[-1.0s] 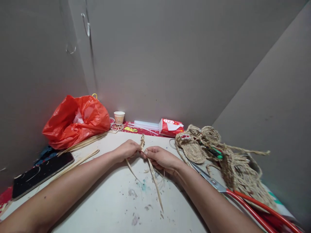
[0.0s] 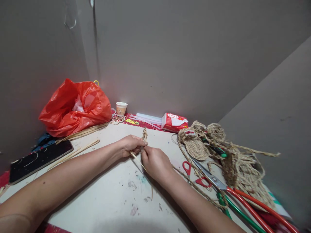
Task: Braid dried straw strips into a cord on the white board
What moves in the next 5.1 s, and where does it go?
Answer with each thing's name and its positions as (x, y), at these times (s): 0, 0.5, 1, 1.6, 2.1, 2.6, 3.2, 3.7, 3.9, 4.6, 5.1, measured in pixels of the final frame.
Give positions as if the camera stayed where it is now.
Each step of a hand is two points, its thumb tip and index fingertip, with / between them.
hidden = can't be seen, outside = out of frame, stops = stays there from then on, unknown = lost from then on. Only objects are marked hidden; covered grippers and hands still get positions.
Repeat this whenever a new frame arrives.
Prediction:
wide dried straw strip: (78, 151) (78, 151) (78, 151) (78, 151) (78, 151) (99, 156) (126, 153) (134, 152) (134, 154) (137, 158) (139, 141)
left hand: (150, 145)/(144, 147) (148, 146)/(144, 149) (145, 148)/(144, 152) (143, 180)/(147, 175) (94, 139)/(91, 143) (108, 140)/(107, 139) (142, 141)/(134, 139) (146, 141)/(141, 139) (146, 142)/(141, 139) (143, 143)/(141, 140) (139, 126)/(135, 124)
right hand: (141, 154)/(141, 159) (148, 138)/(149, 147) (144, 145)/(152, 152) (143, 144)/(147, 151) (144, 145)/(152, 151) unknown

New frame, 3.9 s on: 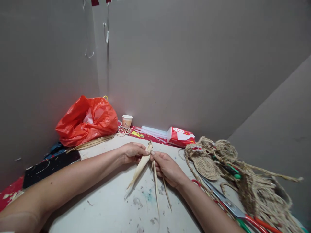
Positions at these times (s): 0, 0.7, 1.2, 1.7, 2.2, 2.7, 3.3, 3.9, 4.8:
wide dried straw strip: (140, 168) (143, 172) (145, 154) (94, 158) stops
left hand: (152, 156)/(148, 152) (150, 157)/(148, 153) (145, 139)/(142, 137) (114, 140)/(115, 138) (151, 153)/(150, 153) (149, 154)/(148, 153) (139, 149)/(139, 147) (150, 158)/(148, 157) (150, 159)/(150, 159)
right hand: (150, 151)/(153, 160) (148, 153)/(152, 162) (150, 156)/(158, 164) (148, 155)/(154, 164) (147, 155)/(150, 164) (146, 157)/(149, 165) (147, 158)/(149, 165) (149, 159)/(152, 165) (153, 163)/(158, 165)

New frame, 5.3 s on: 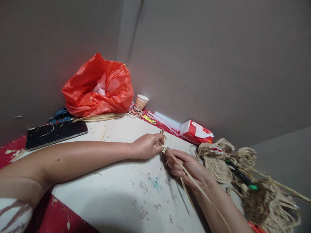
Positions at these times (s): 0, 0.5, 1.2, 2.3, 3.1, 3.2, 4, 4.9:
left hand: (161, 148)/(164, 147) (161, 148)/(162, 153) (163, 147)/(164, 152) (162, 155)/(158, 155) (167, 148)/(160, 148) (164, 150)/(160, 150) (163, 151)/(163, 153) (164, 146)/(164, 147)
right hand: (168, 152)/(170, 156) (165, 150)/(167, 156) (166, 148)/(170, 154) (165, 148)/(166, 157) (165, 155)/(164, 162) (166, 157)/(164, 162) (160, 157)/(160, 167) (166, 143)/(163, 150)

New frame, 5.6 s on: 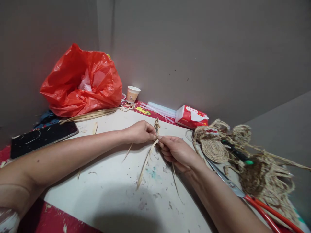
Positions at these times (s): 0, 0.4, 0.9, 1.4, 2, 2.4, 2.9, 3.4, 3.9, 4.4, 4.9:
left hand: (156, 139)/(157, 141) (156, 142)/(159, 147) (156, 147)/(159, 148) (162, 140)/(160, 146) (158, 141)/(156, 146) (158, 143)/(156, 146) (160, 142)/(158, 143) (159, 139)/(157, 142) (162, 142)/(158, 145) (156, 142)/(154, 149) (167, 158)/(162, 161)
right hand: (155, 136)/(164, 147) (154, 137)/(160, 149) (155, 138)/(163, 148) (158, 139)/(162, 147) (155, 144)/(159, 151) (162, 145)/(164, 154) (157, 147)/(155, 153) (156, 165)/(163, 181) (157, 138)/(163, 149) (156, 139)/(165, 150) (160, 137)/(166, 145)

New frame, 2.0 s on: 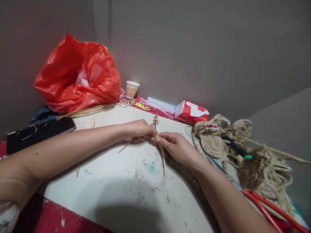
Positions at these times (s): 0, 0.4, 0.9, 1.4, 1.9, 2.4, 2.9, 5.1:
left hand: (157, 136)/(154, 141) (157, 139)/(155, 142) (159, 137)/(156, 139) (157, 134)/(155, 137) (160, 137)/(156, 140) (154, 138)/(152, 144) (165, 152)/(160, 156) (152, 125)/(145, 127)
right hand: (153, 140)/(157, 147) (160, 140)/(162, 149) (156, 142)/(153, 149) (153, 159)/(160, 176) (155, 133)/(161, 144) (154, 134)/(163, 145) (159, 132)/(164, 140) unknown

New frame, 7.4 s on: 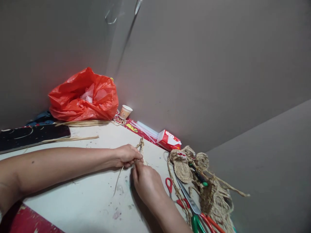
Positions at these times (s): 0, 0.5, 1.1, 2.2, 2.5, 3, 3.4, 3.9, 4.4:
braided straw cord: (141, 147) (140, 146) (142, 147) (143, 147) (144, 147) (147, 146) (148, 144) (148, 144) (147, 146)
wide dried straw strip: (73, 139) (73, 139) (73, 139) (100, 154) (131, 175) (133, 174) (139, 176) (147, 184) (116, 121)
left hand: (146, 158)/(141, 160) (146, 158)/(141, 160) (139, 158)/(136, 161) (123, 140)/(120, 138) (142, 155)/(139, 149) (142, 161)/(141, 158) (144, 160)/(144, 158) (151, 157)/(146, 157) (111, 103)/(110, 106)
right hand: (134, 171)/(134, 175) (142, 152)/(142, 158) (142, 153)/(149, 164) (142, 153)/(148, 164) (142, 153)/(149, 163) (144, 151)/(149, 164) (145, 150)/(146, 160) (145, 151)/(143, 159) (147, 149)/(151, 157)

